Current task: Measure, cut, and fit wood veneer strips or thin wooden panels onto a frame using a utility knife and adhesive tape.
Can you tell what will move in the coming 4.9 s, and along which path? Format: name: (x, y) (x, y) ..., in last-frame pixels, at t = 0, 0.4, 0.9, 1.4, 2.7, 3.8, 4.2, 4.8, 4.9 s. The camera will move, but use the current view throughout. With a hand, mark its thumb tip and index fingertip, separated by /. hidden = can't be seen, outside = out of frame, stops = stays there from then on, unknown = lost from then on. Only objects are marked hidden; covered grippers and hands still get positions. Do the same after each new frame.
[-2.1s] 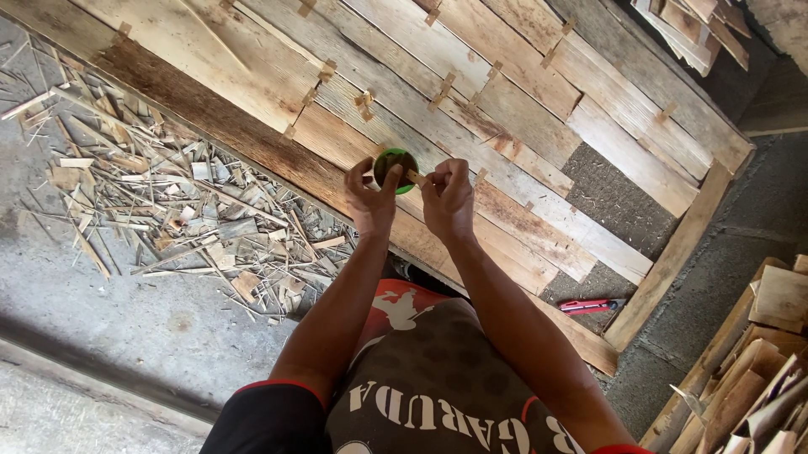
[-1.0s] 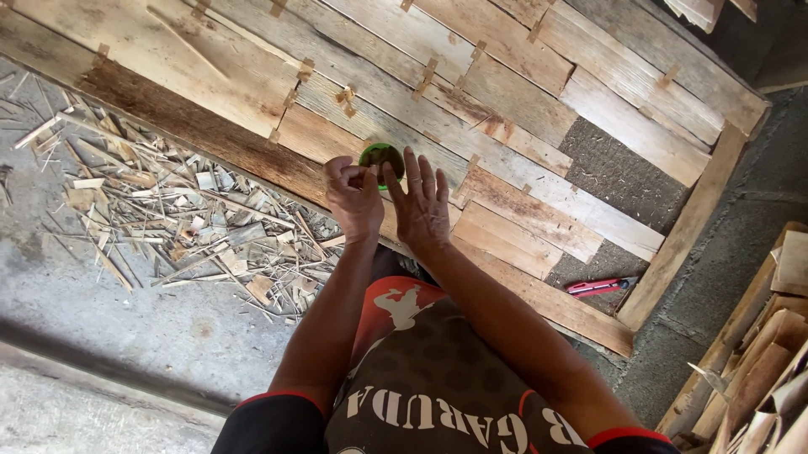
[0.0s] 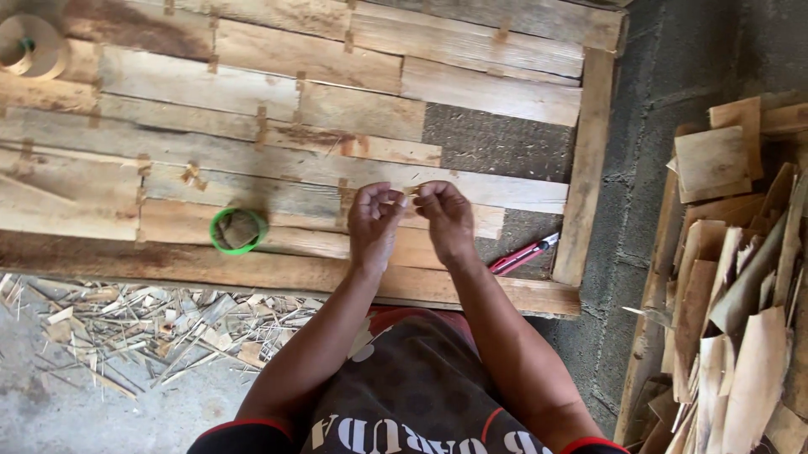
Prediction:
small piece of brown tape: (410, 192) (579, 133) (598, 87) (592, 89) (584, 75) (582, 76) (582, 74) stops
left hand: (402, 198)/(390, 186) (513, 172)/(506, 149) (555, 123)/(568, 93) (575, 104)/(583, 66) (575, 103)/(581, 73) stops
right hand: (421, 191)/(420, 192) (586, 131)/(582, 134) (612, 79)/(608, 81) (601, 81)/(598, 85) (586, 70)/(596, 69) (584, 73)/(596, 72) (587, 64)/(596, 68) (578, 68)/(597, 69) (578, 68)/(596, 71)

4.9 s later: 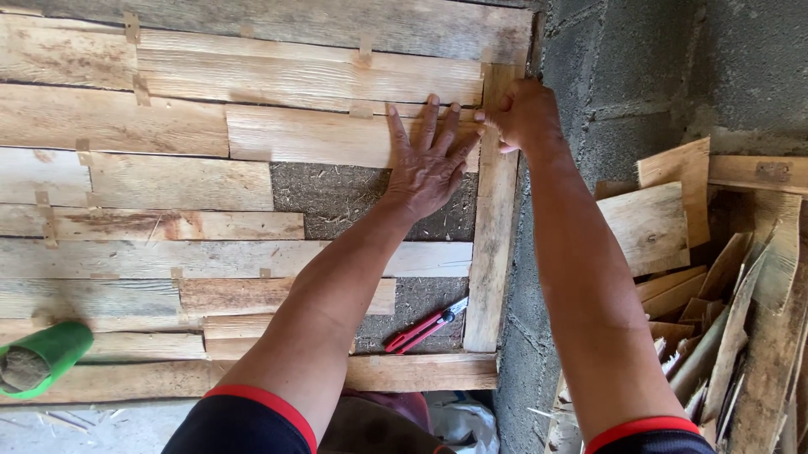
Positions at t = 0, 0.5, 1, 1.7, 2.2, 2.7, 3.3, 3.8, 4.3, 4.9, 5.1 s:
left hand: (468, 168)/(481, 128) (466, 166)/(480, 126) (465, 171)/(483, 126) (461, 169)/(484, 127) (467, 170)/(485, 126) (468, 173)/(485, 129) (471, 170)/(487, 125) (465, 159)/(462, 122) (464, 159)/(462, 120) (465, 156)/(463, 118) (467, 162)/(475, 119)

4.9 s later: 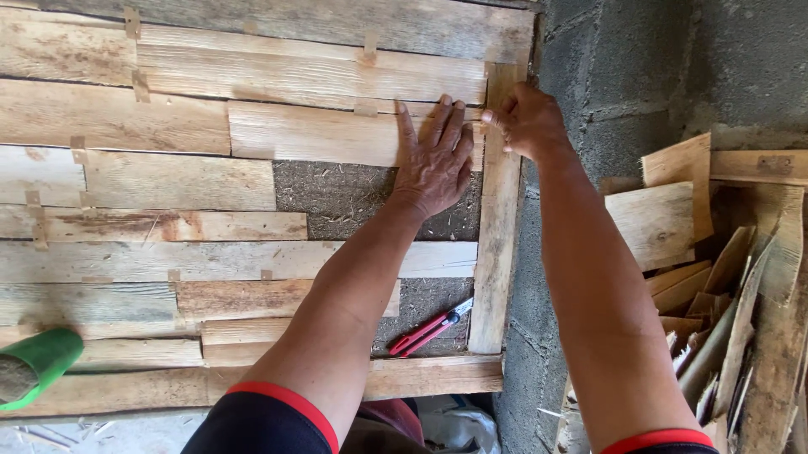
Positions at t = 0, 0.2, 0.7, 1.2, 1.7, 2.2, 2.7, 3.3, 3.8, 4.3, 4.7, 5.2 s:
small piece of brown tape: (482, 116) (484, 118) (485, 115) (486, 115) (485, 113) (489, 115) (487, 118) (485, 118) (484, 107) (483, 113) (483, 99) (483, 99)
left hand: (471, 160)/(468, 123) (472, 166)/(479, 124) (473, 167)/(490, 125) (476, 169)/(491, 122) (477, 174)/(491, 128) (477, 173)/(489, 127) (475, 173)/(488, 130) (475, 162)/(483, 119) (473, 156)/(476, 115) (471, 146)/(470, 108) (473, 139)/(470, 100) (477, 137)/(478, 94)
right hand: (482, 117)/(504, 117) (482, 116)/(506, 117) (484, 115)/(510, 114) (484, 113)/(511, 117) (482, 112)/(510, 116) (493, 102)/(509, 109) (486, 120)/(508, 112) (480, 128)/(509, 109) (484, 106)/(510, 107) (479, 114)/(504, 101) (495, 156)/(503, 143) (448, 275)/(458, 261)

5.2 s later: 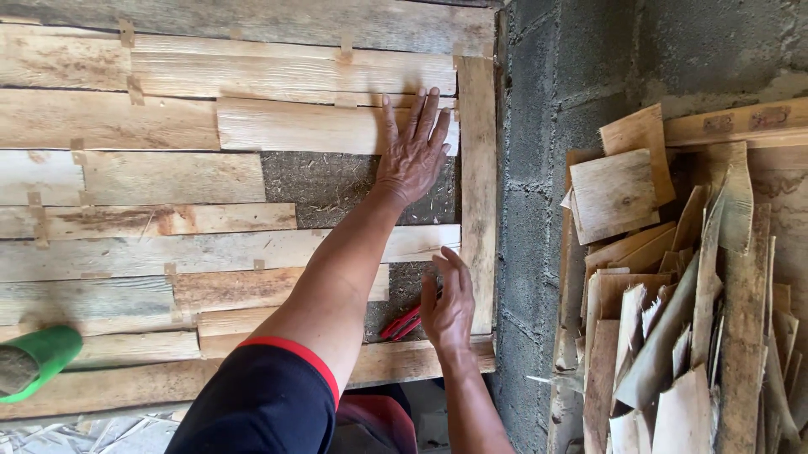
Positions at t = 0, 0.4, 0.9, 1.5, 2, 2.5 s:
left hand: (449, 148)/(446, 111) (430, 195)/(417, 157) (250, 375)/(250, 371) outside outside outside
right hand: (431, 272)/(438, 258) (428, 310)/(434, 294) (354, 332)/(356, 314) (222, 417)/(219, 402) (193, 428)/(202, 407) (178, 429)/(184, 418)

